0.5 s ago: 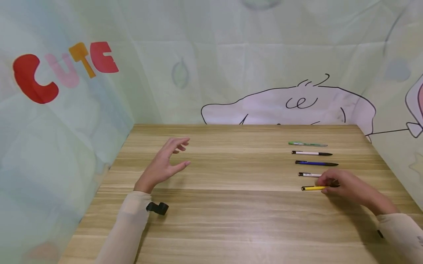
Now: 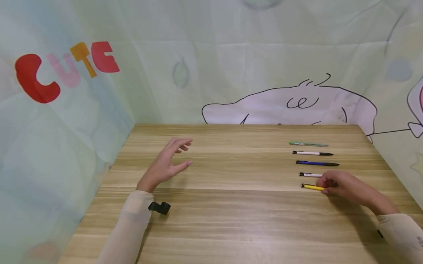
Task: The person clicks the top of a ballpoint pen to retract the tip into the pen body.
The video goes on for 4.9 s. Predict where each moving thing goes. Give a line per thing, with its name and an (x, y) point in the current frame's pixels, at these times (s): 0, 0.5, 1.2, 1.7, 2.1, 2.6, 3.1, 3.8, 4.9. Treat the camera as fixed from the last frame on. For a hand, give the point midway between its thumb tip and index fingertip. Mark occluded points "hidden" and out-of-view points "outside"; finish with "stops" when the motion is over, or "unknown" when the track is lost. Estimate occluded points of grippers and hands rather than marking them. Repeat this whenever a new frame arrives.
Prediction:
yellow ballpoint pen with black grip: (321, 188) (318, 185) (307, 169) (298, 159) (288, 154) (278, 150) (268, 148) (258, 145) (253, 140)
left hand: (185, 151) (189, 152) (197, 148) (206, 145) (214, 144) (225, 143) (235, 141) (243, 137) (248, 135)
right hand: (310, 188) (306, 184) (296, 168) (287, 159) (278, 154) (268, 152) (258, 149) (248, 145) (243, 141)

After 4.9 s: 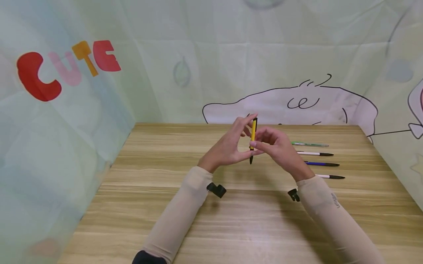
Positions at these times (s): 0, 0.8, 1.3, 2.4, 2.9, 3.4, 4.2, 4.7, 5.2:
yellow ballpoint pen with black grip: (253, 140) (253, 139) (254, 139) (261, 147) (275, 153) (285, 160) (302, 171) (311, 179) (317, 185)
left hand: (248, 135) (248, 134) (248, 135) (231, 137) (215, 142) (202, 148) (188, 150) (185, 150) (182, 150)
right hand: (243, 141) (244, 139) (244, 138) (250, 149) (264, 154) (275, 160) (291, 172) (300, 179) (306, 184)

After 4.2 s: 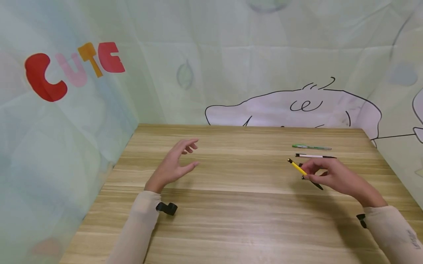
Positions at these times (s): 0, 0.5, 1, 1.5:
yellow ballpoint pen with black grip: (305, 174) (314, 182) (320, 188) (321, 191)
right hand: (293, 174) (303, 182) (308, 186) (309, 191)

